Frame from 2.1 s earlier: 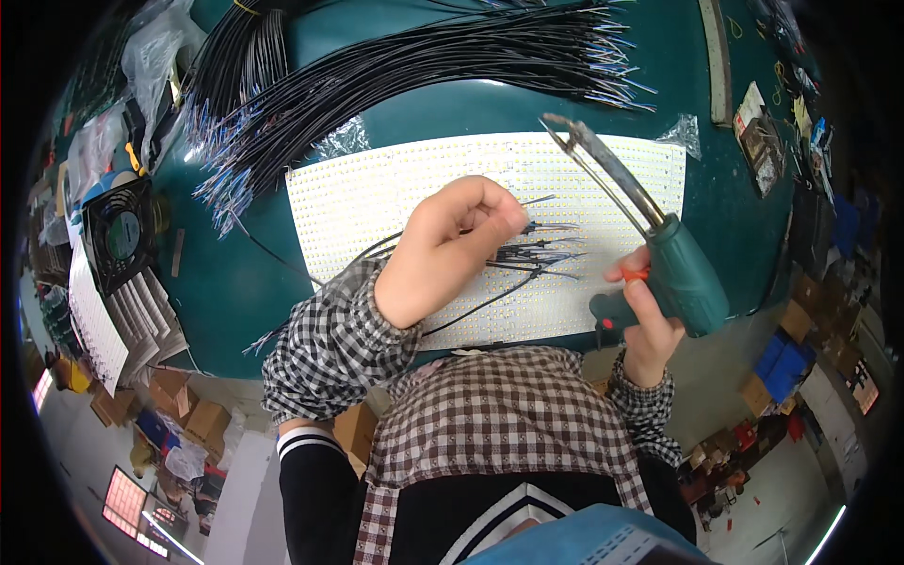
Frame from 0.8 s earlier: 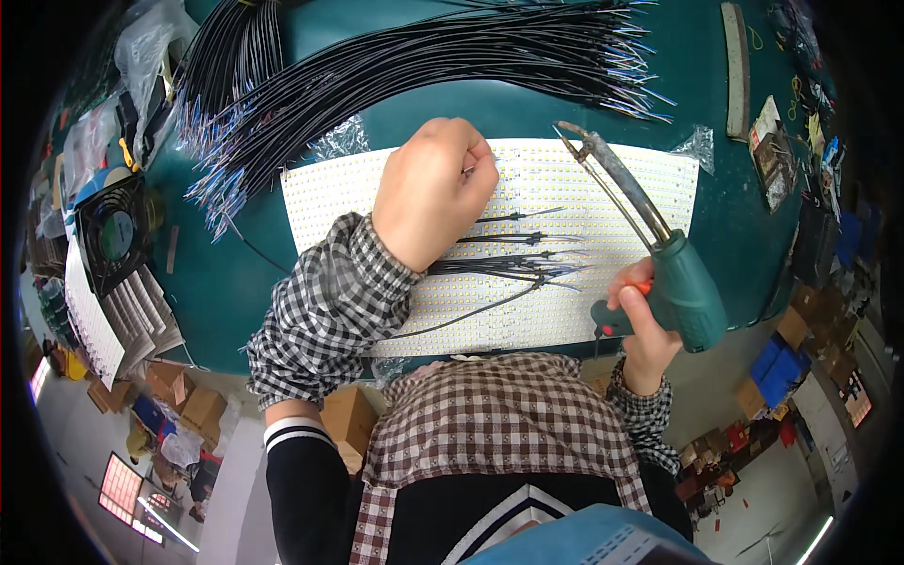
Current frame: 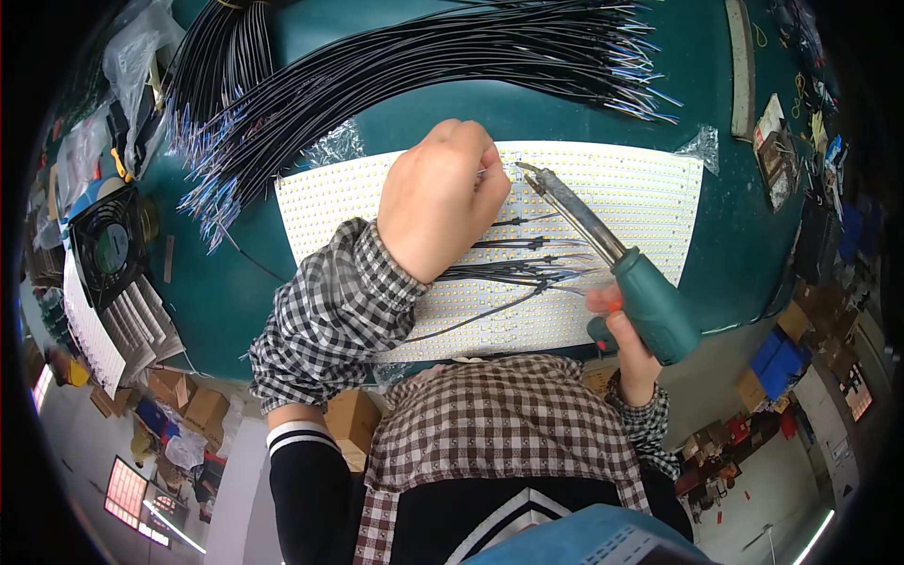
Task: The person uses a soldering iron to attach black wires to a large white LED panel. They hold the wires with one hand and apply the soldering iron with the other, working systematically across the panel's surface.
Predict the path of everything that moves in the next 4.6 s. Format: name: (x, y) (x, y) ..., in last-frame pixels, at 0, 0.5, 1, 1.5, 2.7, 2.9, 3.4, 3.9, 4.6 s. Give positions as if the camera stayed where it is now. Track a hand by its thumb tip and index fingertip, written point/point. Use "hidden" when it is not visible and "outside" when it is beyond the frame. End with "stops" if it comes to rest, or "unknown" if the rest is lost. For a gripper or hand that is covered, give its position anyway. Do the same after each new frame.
black wire: hidden hidden hidden hidden (419, 282) (469, 176) stops
right hand: (612, 310)/(611, 279) (603, 306)/(600, 290) (584, 317)/(616, 264) (607, 311)/(615, 280) unknown

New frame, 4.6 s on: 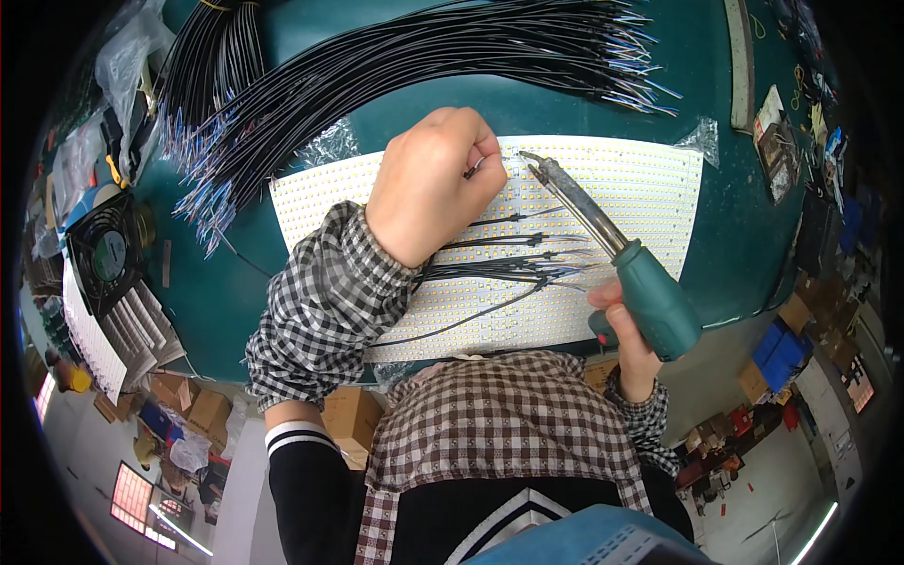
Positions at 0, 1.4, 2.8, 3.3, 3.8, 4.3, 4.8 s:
green soldering gun: (634, 260) (694, 290) (684, 300) (661, 291) (633, 296) (623, 296) (614, 298)
black wire: (470, 172) (332, 204) stops
left hand: (488, 156)/(480, 152) (349, 206)/(341, 166) (456, 194)/(452, 188) (468, 188)/(463, 184) (466, 192)/(461, 190) stops
right hand: (594, 309)/(625, 259) (672, 329)/(667, 306) (657, 347)/(653, 311) (638, 340)/(641, 292) (601, 342)/(609, 306) (588, 342)/(610, 296) (578, 342)/(611, 290)

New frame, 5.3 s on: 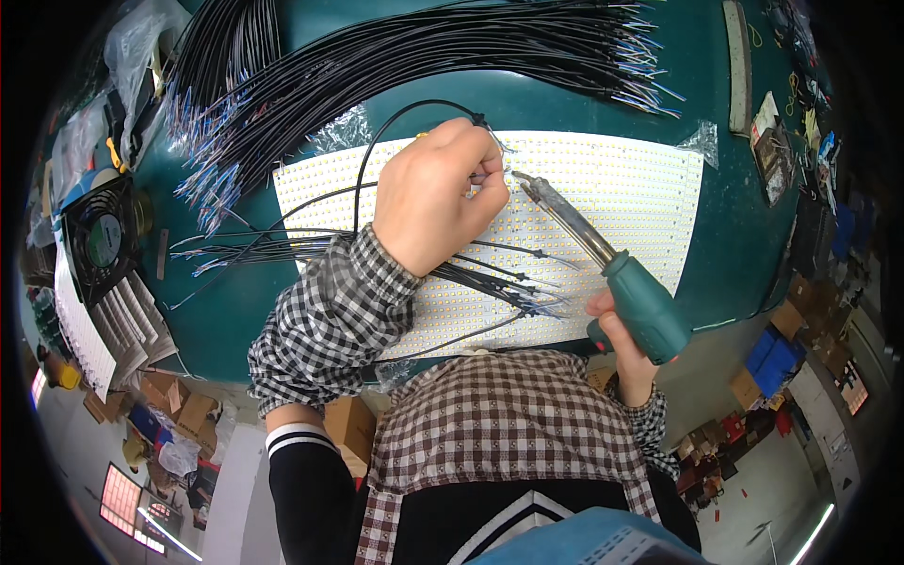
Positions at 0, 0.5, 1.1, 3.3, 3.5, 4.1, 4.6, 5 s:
right hand: (589, 317)/(618, 268) (608, 315)/(621, 275) (601, 317)/(629, 265) (590, 319)/(622, 269) (587, 321)/(620, 269) (602, 316)/(601, 299) (583, 321)/(617, 270) (583, 323)/(616, 272)

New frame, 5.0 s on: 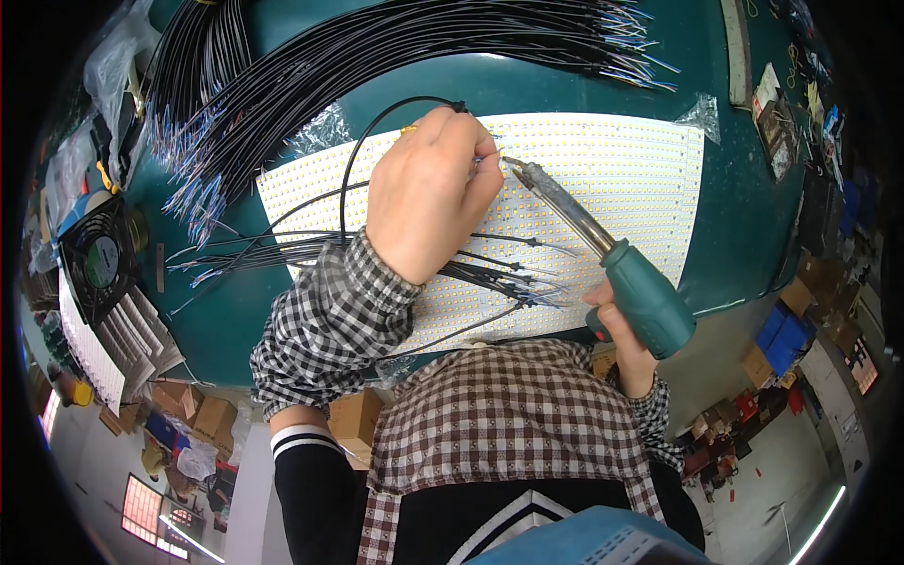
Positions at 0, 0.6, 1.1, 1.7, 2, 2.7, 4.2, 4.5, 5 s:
green soldering gun: (621, 258) (626, 259) (798, 315) (676, 283) (643, 270) (667, 269) (671, 277) (650, 282) (644, 283)
black wire: (346, 172) (346, 172) (346, 172) (346, 172) (346, 172) (362, 202) stops
black wire: (302, 203) (300, 205) (339, 197) (307, 207) (306, 205) stops
left hand: (483, 159)/(478, 151) (483, 159)/(475, 151) (479, 156)/(473, 149) (489, 156)/(480, 149) (489, 157)/(482, 151) (468, 183)/(471, 169) (480, 188)/(472, 182) stops
right hand: (584, 310)/(616, 257) (599, 306)/(607, 281) (772, 324)/(769, 300) (656, 330)/(654, 283) (608, 317)/(629, 264) (640, 321)/(637, 278) (646, 329)/(644, 279) (622, 335)/(627, 281) (618, 334)/(622, 283)

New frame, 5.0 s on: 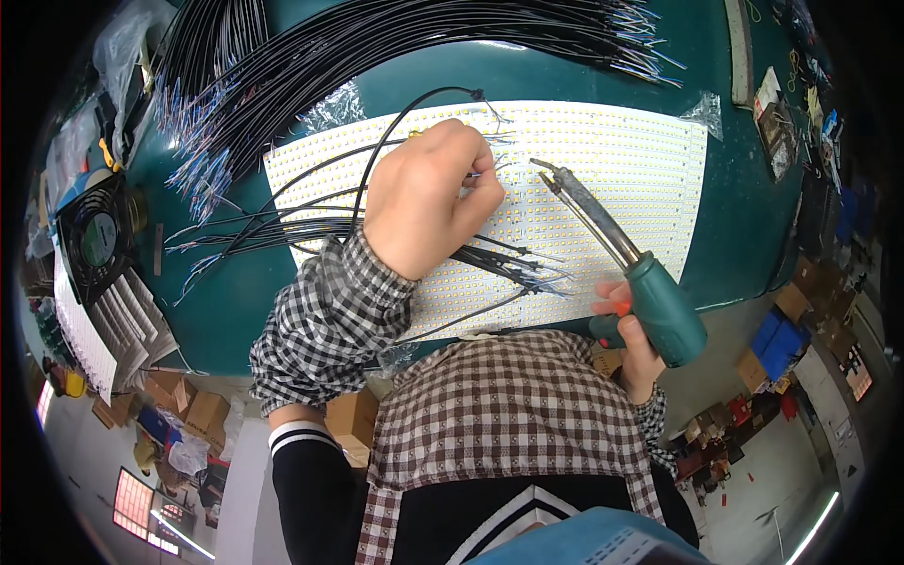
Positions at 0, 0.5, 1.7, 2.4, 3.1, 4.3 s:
green soldering gun: (646, 271) (650, 270) (626, 266) (624, 266) (621, 266) (635, 266)
right hand: (620, 321)/(623, 272) (623, 318)/(623, 271) (588, 313)/(620, 262) (585, 314)/(617, 261) (584, 314)/(615, 263) (615, 309)/(611, 275)

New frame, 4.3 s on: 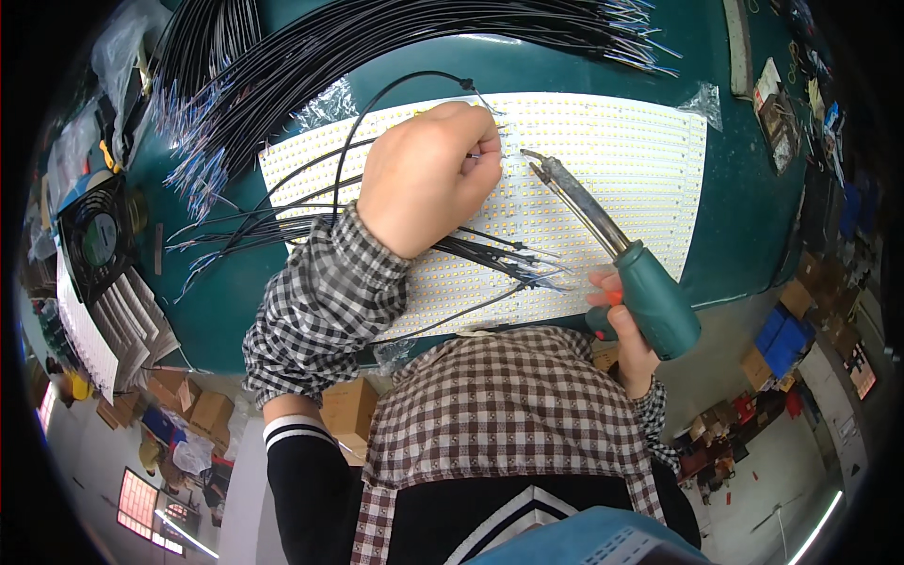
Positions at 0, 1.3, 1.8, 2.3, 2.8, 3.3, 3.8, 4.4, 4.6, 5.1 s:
green soldering gun: (634, 260) (625, 259) (628, 261) (625, 260) (631, 262) (649, 267) (670, 272) (679, 275) (675, 270) (652, 274)
left hand: (487, 154)/(481, 151) (484, 158)/(482, 155) (482, 158)/(483, 155) (484, 158)/(482, 155) (483, 158)/(482, 154) (485, 167)/(487, 157) (495, 239)/(491, 227) (490, 203)/(488, 191) (484, 190)/(479, 178) (481, 179)/(476, 173)
right hand: (614, 304)/(610, 269) (587, 309)/(616, 257) (604, 305)/(604, 288) (598, 306)/(599, 290) (606, 306)/(605, 292) (622, 314)/(616, 299) (647, 318)/(640, 295) (655, 319)/(648, 296) (653, 318)/(643, 293) (627, 323)/(627, 273)

